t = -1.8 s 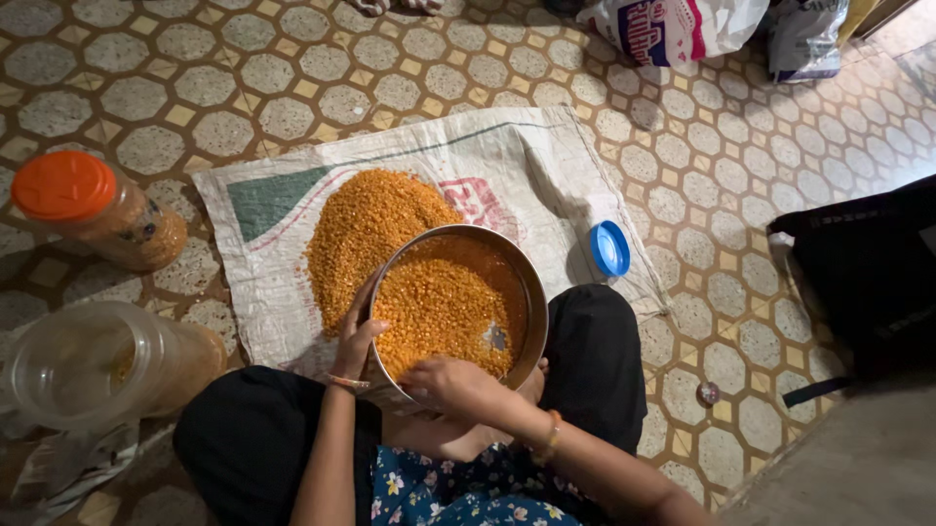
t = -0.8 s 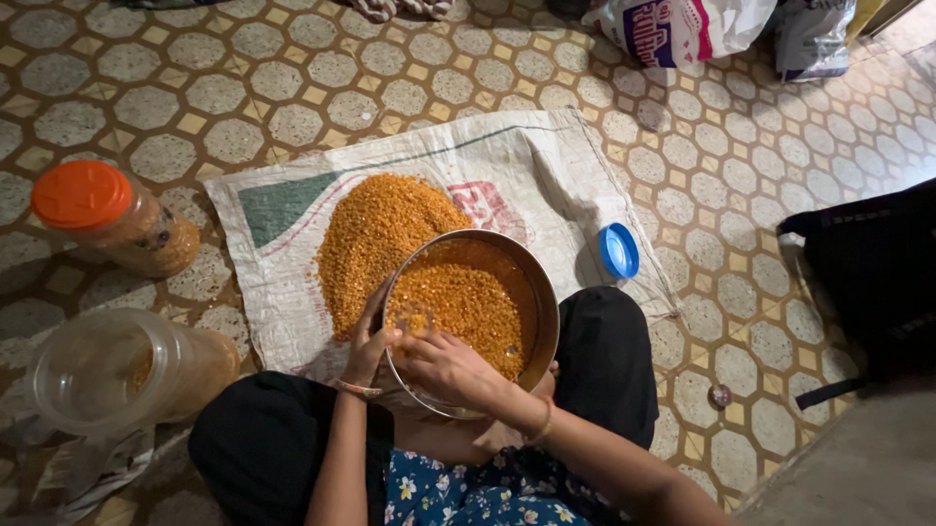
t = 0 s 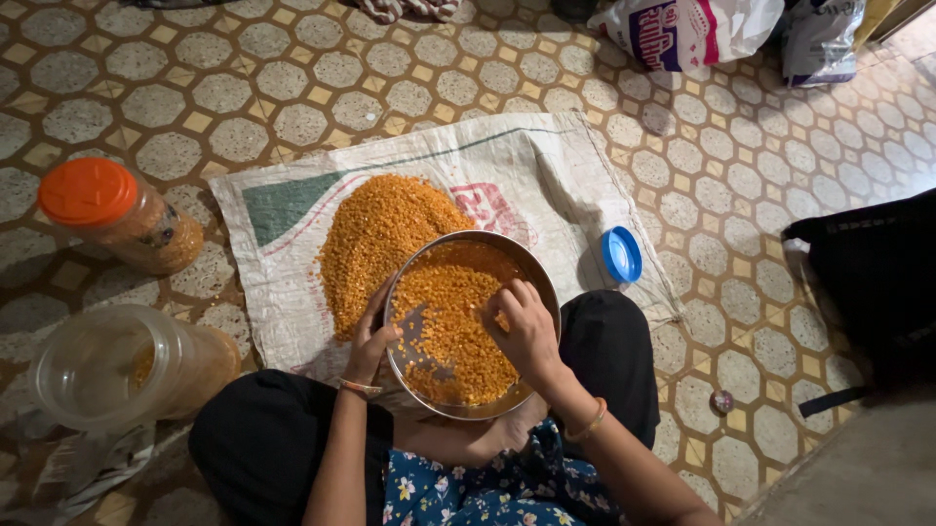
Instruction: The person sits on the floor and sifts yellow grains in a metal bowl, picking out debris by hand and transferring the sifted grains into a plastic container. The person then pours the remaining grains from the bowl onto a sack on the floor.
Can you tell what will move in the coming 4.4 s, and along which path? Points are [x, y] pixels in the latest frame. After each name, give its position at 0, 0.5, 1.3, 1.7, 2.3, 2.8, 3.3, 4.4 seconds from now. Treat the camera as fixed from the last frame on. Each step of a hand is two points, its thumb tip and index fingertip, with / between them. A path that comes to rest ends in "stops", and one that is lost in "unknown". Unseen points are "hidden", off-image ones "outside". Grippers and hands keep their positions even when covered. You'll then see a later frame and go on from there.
right hand: [488, 312]/[499, 311] [483, 328]/[484, 325] [447, 335]/[442, 314] [410, 329]/[401, 282] [497, 316]/[504, 313] [481, 336]/[462, 314] [473, 323]/[469, 311] [458, 330]/[471, 320]

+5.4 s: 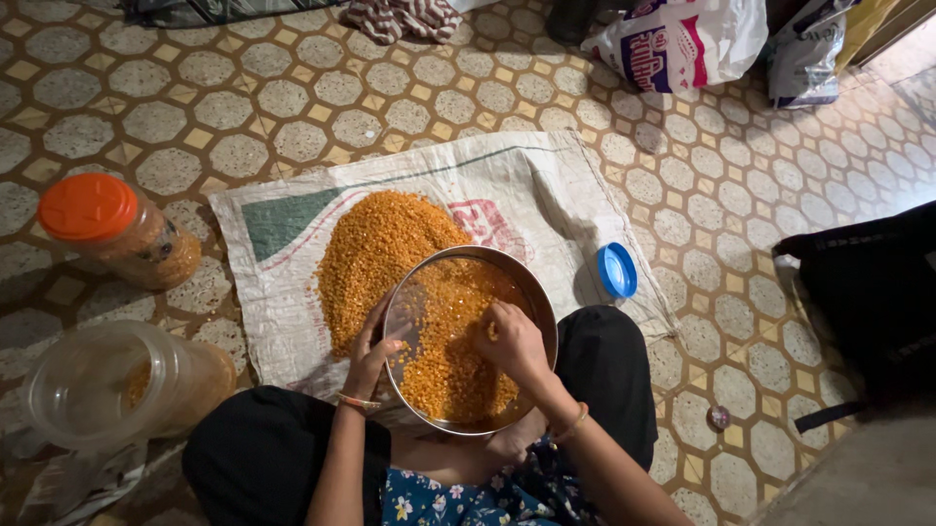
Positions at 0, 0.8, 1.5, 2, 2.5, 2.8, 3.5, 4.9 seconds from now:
right hand: [475, 329]/[486, 324] [478, 326]/[486, 318] [483, 325]/[493, 319] [503, 312]/[507, 306] [464, 321]/[465, 315] [459, 301]/[458, 295] [549, 264]/[541, 268] [481, 298]/[500, 272]

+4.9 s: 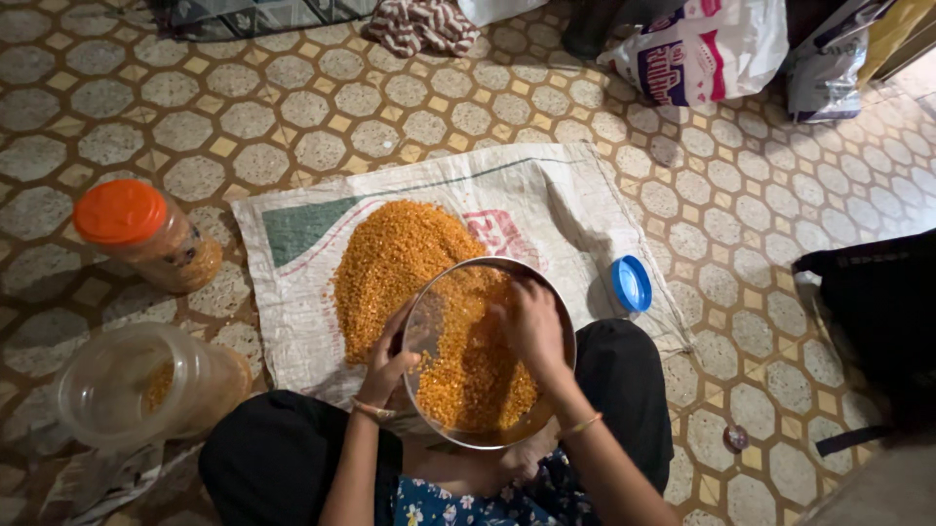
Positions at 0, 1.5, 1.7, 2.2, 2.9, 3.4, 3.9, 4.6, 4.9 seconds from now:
right hand: [498, 306]/[517, 281] [497, 360]/[486, 355] [508, 354]/[506, 346] [510, 344]/[508, 333] [494, 317]/[500, 313] [506, 318]/[514, 312] [522, 316]/[521, 309] [528, 299]/[525, 292] [379, 316]/[369, 308]

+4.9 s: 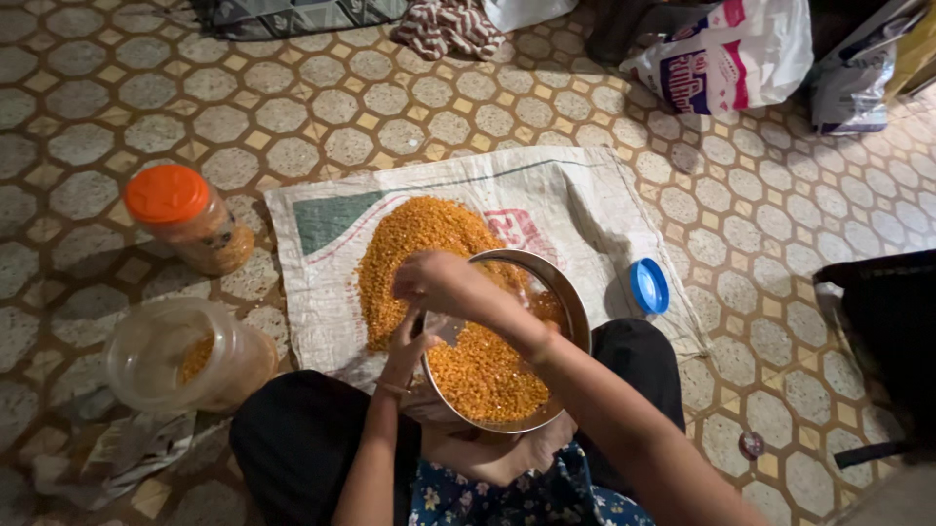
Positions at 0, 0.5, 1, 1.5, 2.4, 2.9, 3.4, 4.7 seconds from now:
right hand: [407, 301]/[398, 294] [283, 242]/[276, 239] [490, 329]/[479, 325] [458, 348]/[436, 338] [497, 332]/[490, 322] [466, 325]/[452, 313] [514, 423]/[493, 415] [526, 450]/[502, 422]

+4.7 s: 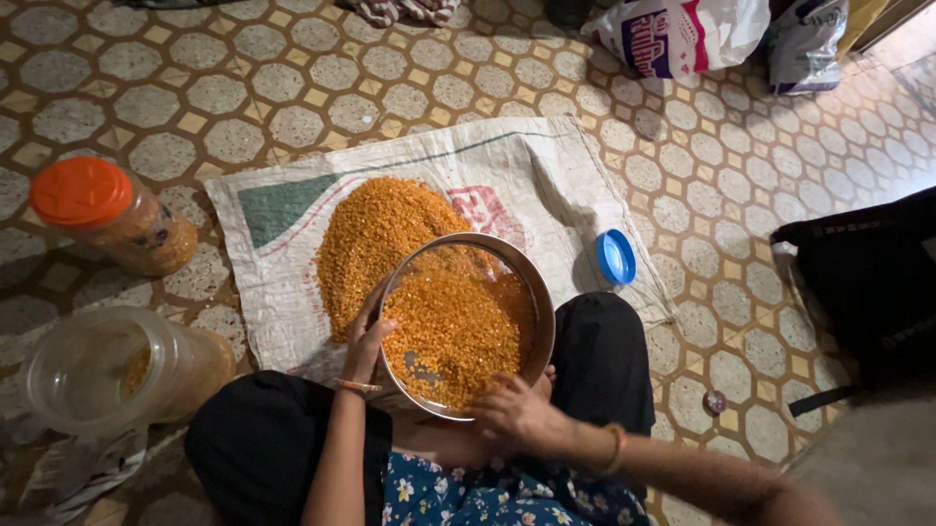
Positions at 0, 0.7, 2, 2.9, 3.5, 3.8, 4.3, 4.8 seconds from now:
right hand: [492, 435]/[466, 411] [511, 298]/[499, 287] [475, 327]/[476, 313] [465, 351]/[463, 341] [434, 303]/[421, 291] [511, 331]/[502, 314] [494, 302]/[483, 281] [477, 318]/[474, 293]

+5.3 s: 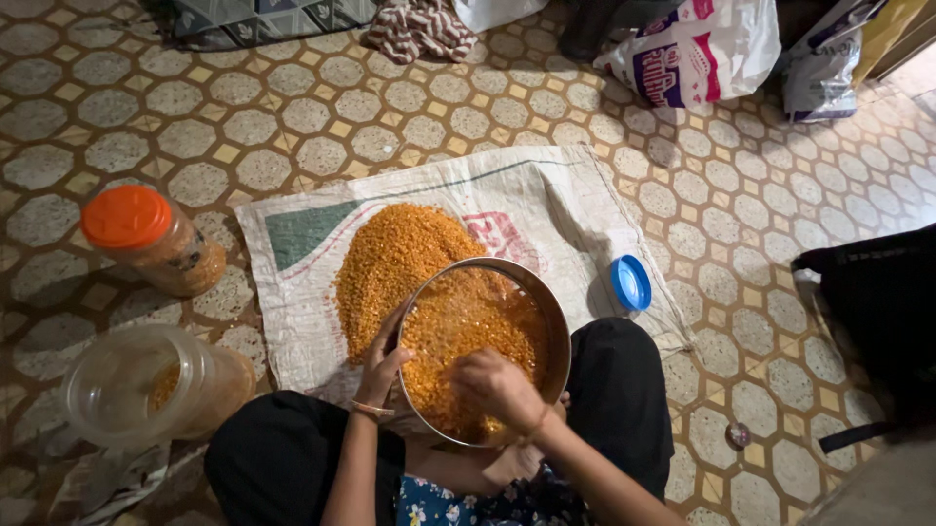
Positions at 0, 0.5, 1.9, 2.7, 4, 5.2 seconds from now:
right hand: [445, 380]/[441, 370] [484, 373]/[482, 364] [519, 327]/[531, 324] [440, 307]/[453, 280] [501, 341]/[501, 327] [458, 344]/[474, 303]

